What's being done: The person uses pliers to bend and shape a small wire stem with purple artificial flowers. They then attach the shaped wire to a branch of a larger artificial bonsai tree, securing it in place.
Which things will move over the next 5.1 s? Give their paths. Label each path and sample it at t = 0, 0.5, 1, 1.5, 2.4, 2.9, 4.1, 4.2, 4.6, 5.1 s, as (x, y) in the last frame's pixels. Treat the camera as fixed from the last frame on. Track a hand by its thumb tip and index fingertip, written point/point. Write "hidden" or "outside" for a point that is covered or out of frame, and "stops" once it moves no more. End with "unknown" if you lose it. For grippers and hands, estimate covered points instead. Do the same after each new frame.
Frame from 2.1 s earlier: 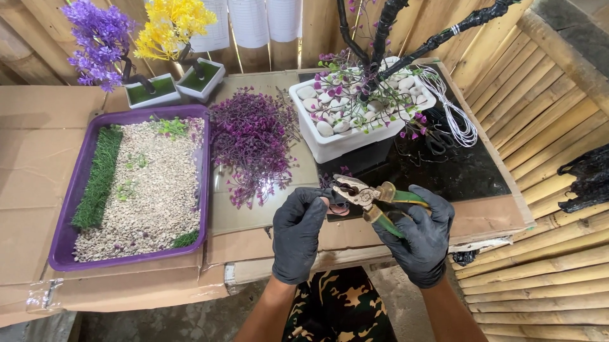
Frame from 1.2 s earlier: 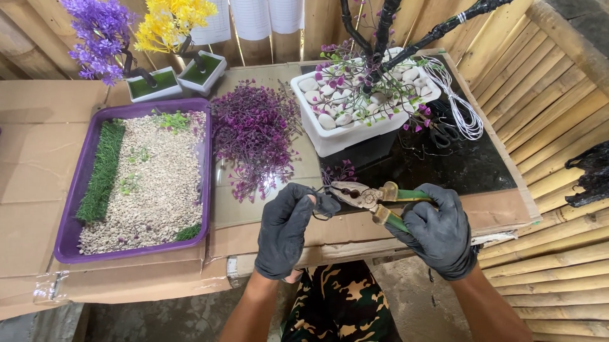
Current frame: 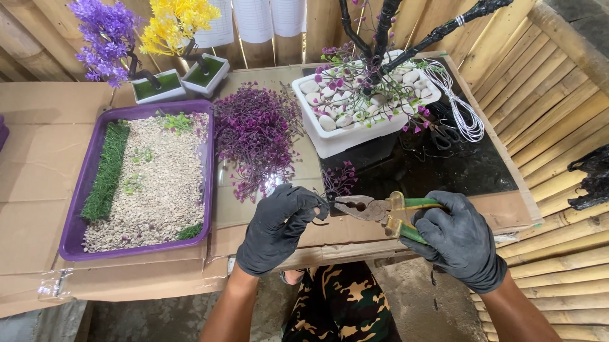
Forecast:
green-handled pliers: (386, 211) (380, 211) (381, 218) (386, 221) (384, 224) (379, 230) (375, 228) (375, 225) (374, 219) (370, 227)
thin black wire: (324, 208) (320, 207) (318, 211) (320, 216) (320, 213) (319, 214) (317, 215) (320, 215) (319, 212) (330, 219)
left hand: (322, 212)/(319, 193) (295, 269)/(313, 207) (284, 286)/(314, 205) (298, 216)/(318, 211) (306, 203)/(314, 203) (308, 201)/(319, 199) (274, 198)/(273, 204) (283, 204)/(297, 204) (300, 209)/(311, 210) (324, 217)/(333, 221)
right hand: (408, 237)/(419, 225) (403, 240)/(411, 230) (404, 245)/(406, 234) (416, 244)/(409, 225) (411, 250)/(406, 230) (409, 251)/(396, 234) (400, 251)/(403, 245) (400, 251)/(406, 247) (392, 246)/(396, 240) (383, 250)/(395, 240)

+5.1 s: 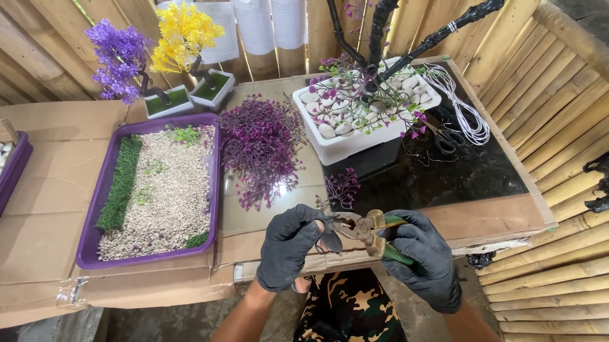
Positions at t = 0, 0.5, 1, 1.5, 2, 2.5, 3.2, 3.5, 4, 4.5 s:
green-handled pliers: (370, 232) (371, 236) (368, 235) (370, 223) (367, 229) (374, 220) (367, 230) (367, 234) (366, 236) (361, 236)
thin black wire: (328, 224) (330, 226) (330, 228) (325, 215) (326, 214) (328, 204) (328, 209) (326, 211) (323, 211) (321, 212)
left hand: (321, 223)/(331, 227) (309, 282)/(329, 220) (325, 234)/(332, 249) (315, 220)/(331, 232) (319, 219)/(335, 230) (327, 225)/(324, 218) (326, 229)/(320, 224) (319, 230)/(314, 224) (315, 232)/(313, 225) (306, 220)/(310, 217)
right hand: (383, 255)/(395, 244) (386, 262)/(397, 256) (382, 256)/(390, 252) (383, 252)/(396, 249) (377, 254)/(386, 249) (381, 246)/(391, 245) (374, 252)/(381, 247) (383, 256)/(381, 258) (381, 258)/(380, 253) (374, 261)/(378, 261)

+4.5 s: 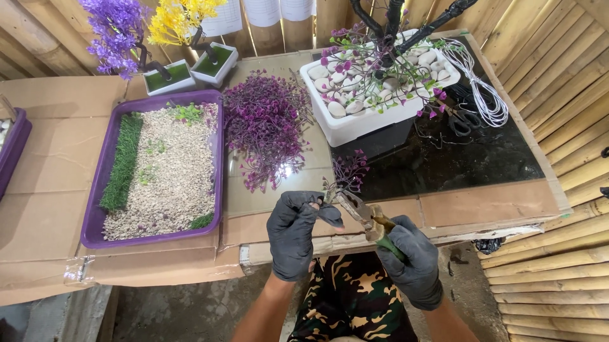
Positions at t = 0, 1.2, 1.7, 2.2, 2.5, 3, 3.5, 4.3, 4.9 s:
thin black wire: (329, 195) (325, 195) (327, 197) (326, 196) (325, 193) (326, 192) (325, 189) (329, 191) (345, 196)
left hand: (314, 204)/(319, 200) (319, 206)/(314, 198) (309, 205)/(312, 194) (311, 197)/(318, 193) (317, 193)/(325, 200) (322, 192)/(330, 202) (320, 190)/(328, 198) (324, 188)/(328, 201) (332, 192)/(333, 205)
right hand: (383, 246)/(387, 246) (381, 248)/(369, 240) (381, 246)/(381, 238) (376, 249)/(383, 246) (377, 247)/(382, 248) (380, 251)/(385, 256) (370, 244)/(379, 247) (372, 241)/(385, 241) (375, 244)/(388, 242)

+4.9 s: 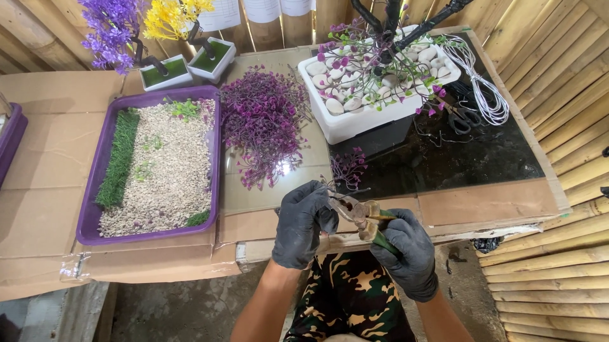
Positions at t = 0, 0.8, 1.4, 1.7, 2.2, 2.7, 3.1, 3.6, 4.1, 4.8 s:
green-handled pliers: (365, 218) (373, 215) (371, 217) (372, 220) (374, 225) (373, 229) (370, 226) (371, 226) (373, 226) (378, 227)
thin black wire: (343, 194) (349, 183) (350, 186) (347, 185) (356, 193) (357, 197) (351, 204) (355, 202) stops
left hand: (330, 190)/(331, 203) (337, 200)/(336, 195) (336, 201)/(332, 197) (336, 206)/(334, 198) (338, 212)/(339, 204) (317, 270)/(338, 209) (332, 216)/(337, 206) (330, 215)/(337, 207) (332, 217)/(341, 208) (334, 217)/(343, 212)
right hand: (373, 243)/(386, 240) (383, 237)/(383, 234) (382, 237)/(387, 239) (388, 245)/(390, 244) (394, 247)/(378, 241) (391, 256)/(381, 252) (374, 252)/(390, 251) (376, 253)/(392, 252) (377, 253)/(391, 255) (383, 250)/(393, 253)

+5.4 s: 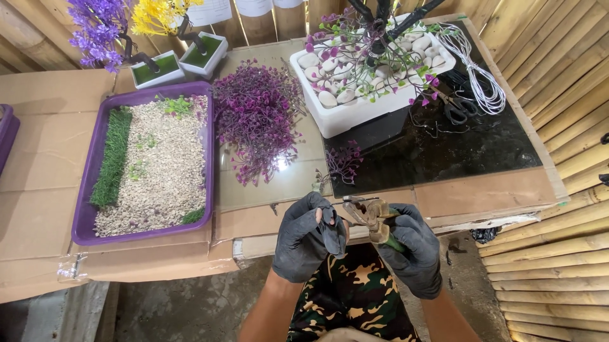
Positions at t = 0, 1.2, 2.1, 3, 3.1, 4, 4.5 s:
thin black wire: (343, 202) (343, 198) (340, 201) (334, 197) (336, 196) (339, 190) (337, 188)
left hand: (320, 213)/(331, 221) (317, 210)/(325, 221) (312, 212)/(321, 221) (311, 209)/(317, 219) stops
right hand: (380, 241)/(395, 241) (378, 240)/(389, 240) (379, 243)/(390, 245) (372, 238)/(383, 241) (375, 236)/(383, 238) (388, 236)/(382, 230) (391, 241)/(392, 219)

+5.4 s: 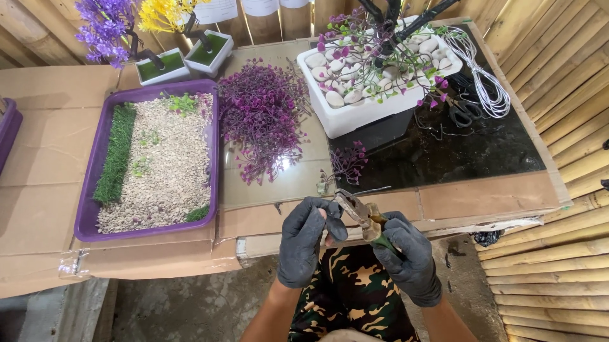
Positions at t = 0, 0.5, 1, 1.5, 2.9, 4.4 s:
green-handled pliers: (367, 221) (368, 233) (367, 234) (369, 222) (374, 223) (368, 220)
left hand: (321, 210)/(339, 211) (323, 215)/(331, 209) (320, 214)/(327, 207) (318, 217)/(328, 201) (330, 212)/(341, 223) (320, 209)/(333, 212)
right hand: (375, 243)/(383, 246) (385, 254)/(371, 251) (389, 259)/(384, 229) (386, 246)/(374, 240) (385, 246)/(394, 237) (378, 245)/(393, 246)

